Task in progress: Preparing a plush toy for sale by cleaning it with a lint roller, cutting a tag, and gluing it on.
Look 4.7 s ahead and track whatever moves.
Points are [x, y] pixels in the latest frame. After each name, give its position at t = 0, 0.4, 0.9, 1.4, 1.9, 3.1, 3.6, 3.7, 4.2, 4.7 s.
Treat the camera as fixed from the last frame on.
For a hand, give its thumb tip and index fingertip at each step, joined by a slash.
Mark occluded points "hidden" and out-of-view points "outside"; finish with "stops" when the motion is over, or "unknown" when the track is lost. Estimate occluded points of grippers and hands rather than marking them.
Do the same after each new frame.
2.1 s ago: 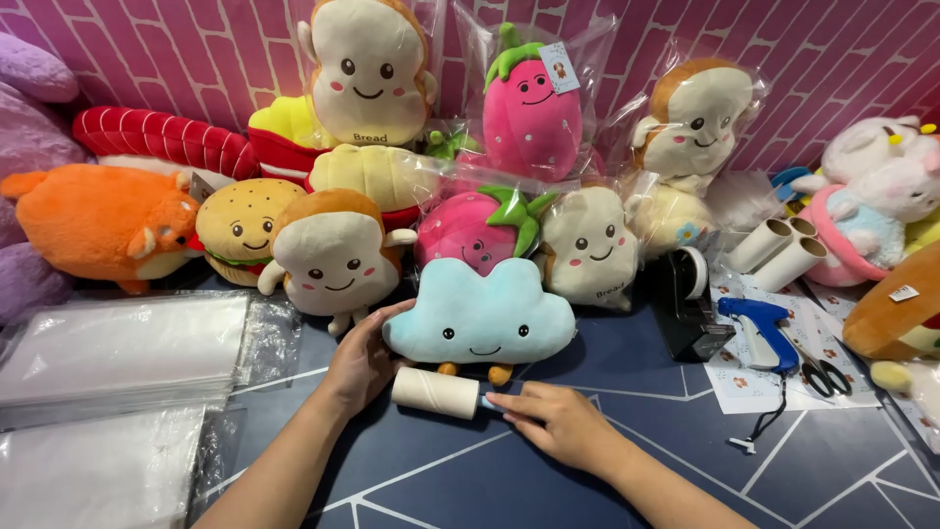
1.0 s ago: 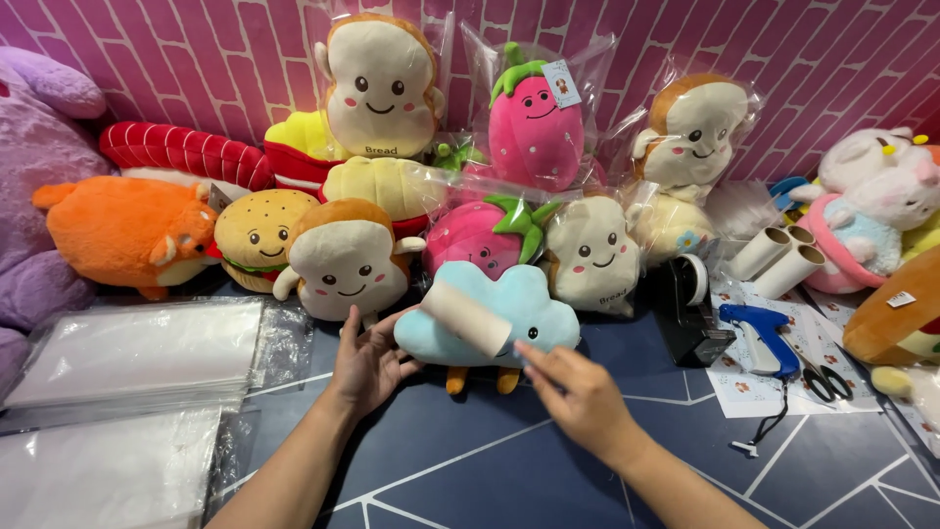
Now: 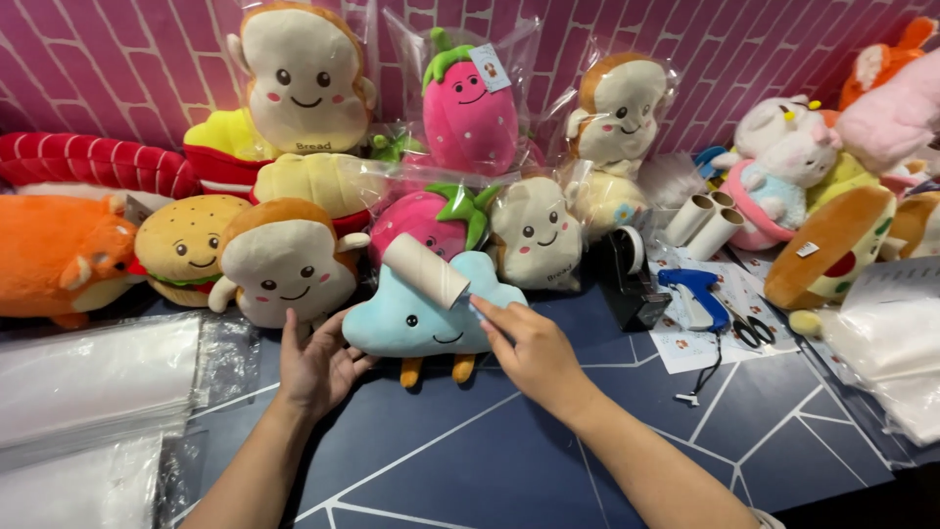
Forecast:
light blue cloud plush: [435, 312] [437, 309] [436, 309] [447, 315] [451, 312] [445, 339] stops
lint roller with blue handle: [436, 279] [386, 376] [446, 323] [528, 261] [401, 368] [548, 269] [539, 326] [514, 360] [529, 295] [477, 353]
left hand: [291, 310]/[365, 304] [293, 306]/[365, 308] [375, 330]/[372, 301] [372, 333]/[381, 310] [313, 309]/[384, 314] [369, 334]/[354, 307] [373, 336]/[375, 307] stops
right hand: [489, 327]/[473, 298] [449, 400]/[429, 380] [495, 367]/[479, 345] [558, 312]/[552, 292] [462, 397]/[441, 372] [536, 327]/[548, 336] [572, 366]/[568, 368] [555, 396]/[554, 375] [563, 334]/[562, 322] [524, 393]/[519, 371]

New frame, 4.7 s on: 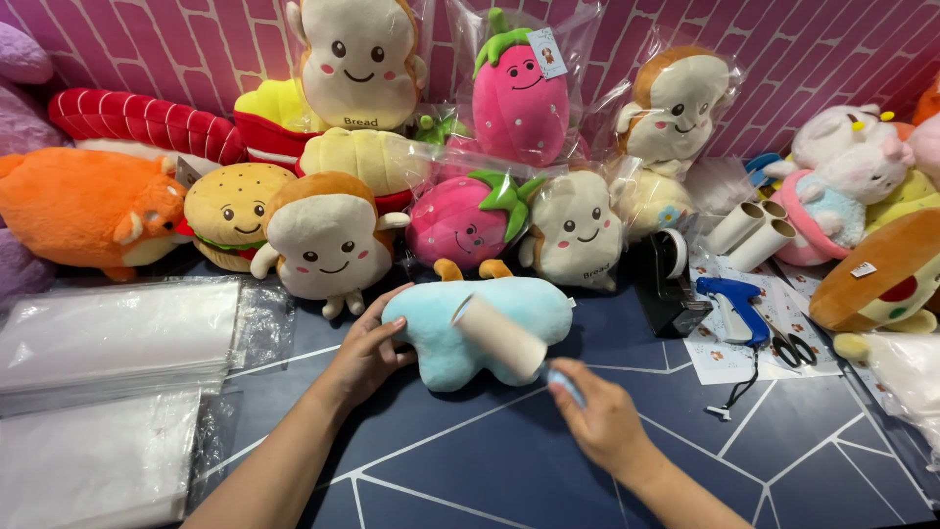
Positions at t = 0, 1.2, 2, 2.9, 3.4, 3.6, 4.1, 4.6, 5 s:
light blue cloud plush: [473, 328] [479, 325] [478, 320] [476, 322] [481, 324] [474, 318] [470, 311] stops
lint roller with blue handle: [510, 344] [424, 370] [429, 344] [506, 296] [441, 400] [500, 351] [482, 357] [549, 303] [510, 358]
left hand: [405, 320]/[413, 287] [390, 310]/[411, 286] [331, 287]/[410, 285] [379, 300]/[404, 297] [399, 310]/[417, 294] [394, 307]/[405, 283] [389, 301]/[402, 283] [385, 305]/[398, 285] [383, 305]/[394, 284]
right hand: [555, 389]/[551, 366] [477, 416]/[465, 390] [479, 389]/[468, 363] [547, 356]/[541, 329] [500, 434]/[485, 411] [548, 399]/[542, 374] [532, 390]/[521, 373] [585, 350]/[581, 328] [562, 392]/[551, 371]

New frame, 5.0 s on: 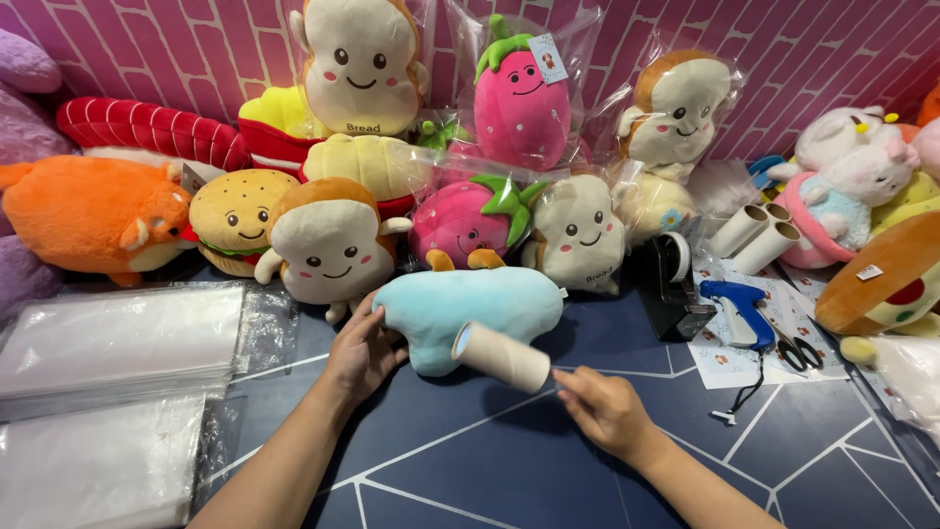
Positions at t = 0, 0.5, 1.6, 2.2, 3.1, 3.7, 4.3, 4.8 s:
light blue cloud plush: [467, 313] [471, 317] [473, 321] [468, 339] [495, 398] [468, 300] stops
lint roller with blue handle: [513, 361] [494, 341] [512, 307] [561, 301] [561, 309] [613, 276] [473, 361] [423, 368]
left hand: [385, 308]/[396, 288] [390, 311]/[398, 287] [398, 315]/[408, 288] [397, 311]/[407, 323] [435, 350]/[426, 306] [422, 337]/[395, 283] [398, 313]/[400, 282] [356, 290]/[403, 282]
right hand: [565, 395]/[554, 374] [544, 388]/[530, 370] [552, 364]/[541, 344] [554, 363]/[578, 375] [569, 365]/[576, 375] [605, 330]/[606, 329] [525, 388]/[520, 371] [479, 401]/[462, 373]

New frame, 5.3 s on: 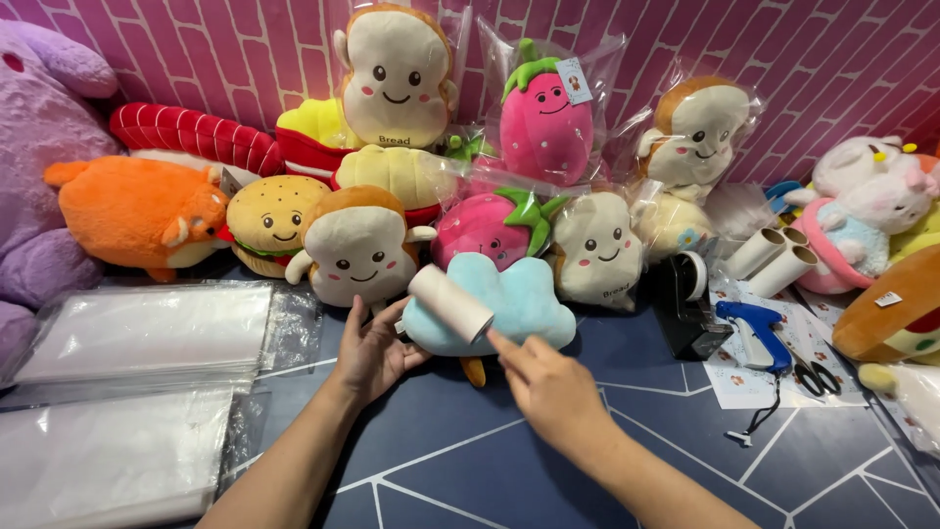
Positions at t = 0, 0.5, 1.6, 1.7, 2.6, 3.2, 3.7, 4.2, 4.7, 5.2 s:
lint roller with blue handle: [460, 310] [563, 275] [523, 380] [553, 355] [507, 295] [487, 279] [506, 321] [503, 383] [546, 335] [520, 294]
left hand: [355, 295]/[422, 296] [412, 317]/[420, 290] [408, 318]/[416, 298] [408, 317]/[416, 295] [399, 307]/[420, 292] [372, 294]/[423, 292] [371, 290]/[423, 292] [416, 318]/[422, 296] stops
right hand: [507, 361]/[493, 337] [595, 322]/[591, 320] [568, 379]/[592, 385] [593, 362]/[610, 372] [559, 342]/[543, 320] [536, 334]/[517, 306] [558, 366]/[544, 341] [553, 388]/[564, 386] [588, 354]/[603, 359] [554, 329]/[567, 338]

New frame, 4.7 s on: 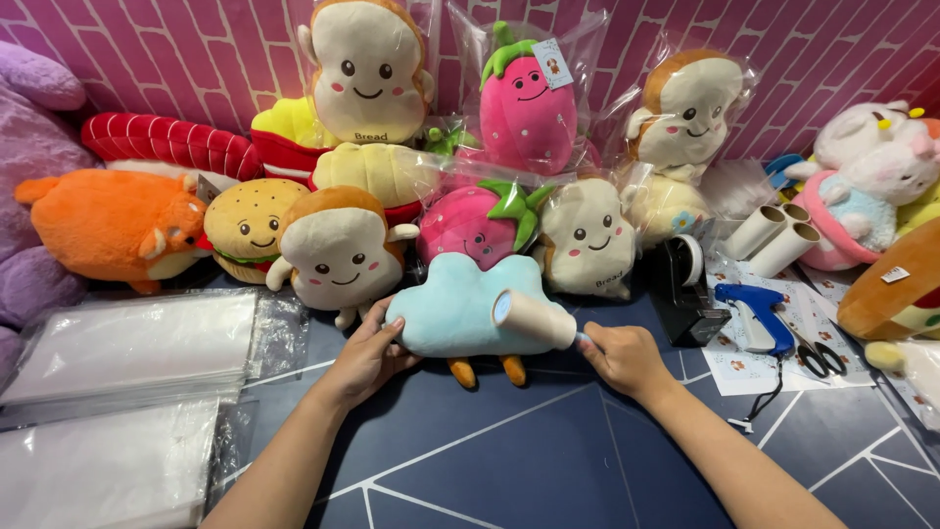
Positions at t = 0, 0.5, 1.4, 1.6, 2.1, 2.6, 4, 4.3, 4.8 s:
lint roller with blue handle: [543, 323] [514, 285] [702, 351] [683, 292] [663, 268] stops
left hand: [400, 320]/[407, 297] [403, 319]/[408, 294] [391, 321]/[382, 291] [397, 327]/[391, 302] [403, 328]/[399, 319] [398, 331]/[403, 325] [415, 341]/[426, 343] [406, 338]/[416, 338] [416, 341]/[425, 342]
right hand: [580, 344]/[597, 349] [543, 321]/[558, 330] [735, 284]/[737, 298] [719, 243]/[729, 252] [687, 223]/[701, 229] [814, 266]/[804, 267] [786, 319]/[847, 330] [787, 326]/[833, 334] [847, 306]/[846, 306]

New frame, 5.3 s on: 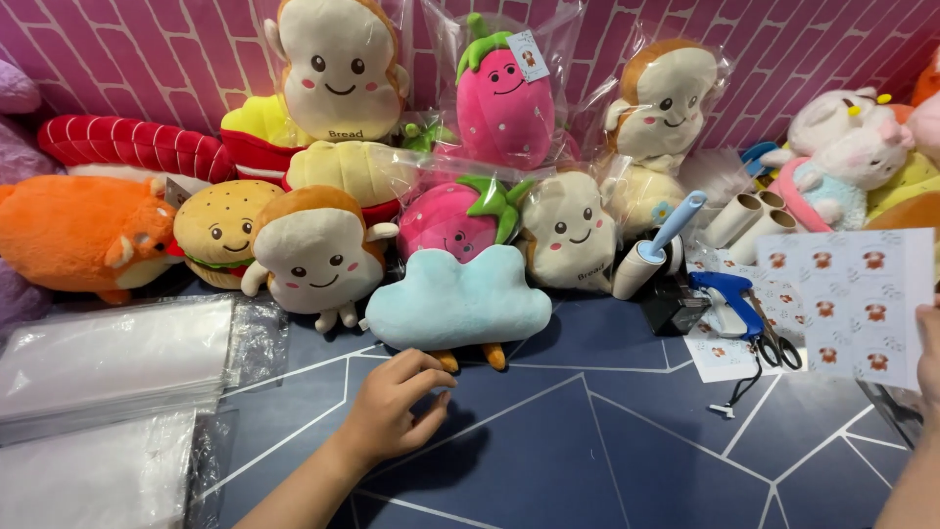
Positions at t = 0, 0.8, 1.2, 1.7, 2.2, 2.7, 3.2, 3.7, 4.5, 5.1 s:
sheet of printed tags: [849, 304] [514, 451] [458, 394] [431, 350] [428, 319] [364, 282] [411, 306] [421, 311] stops
black-handled scissors: [770, 339] [770, 339] [770, 339] [774, 340] [709, 377] [491, 383] [483, 400] stops
left hand: [445, 391]/[450, 385] [465, 449]/[473, 431] [417, 422]/[448, 396] [427, 400]/[416, 338] [420, 383]/[414, 338] [374, 357]/[311, 297] [405, 378]/[359, 311] [410, 382]/[368, 313] stops
right hand: [919, 302]/[922, 294] [563, 384]/[562, 370] [797, 343]/[795, 343] [792, 350]/[803, 361] [738, 386]/[709, 354] [530, 420]/[505, 400] [506, 451]/[495, 431] stops

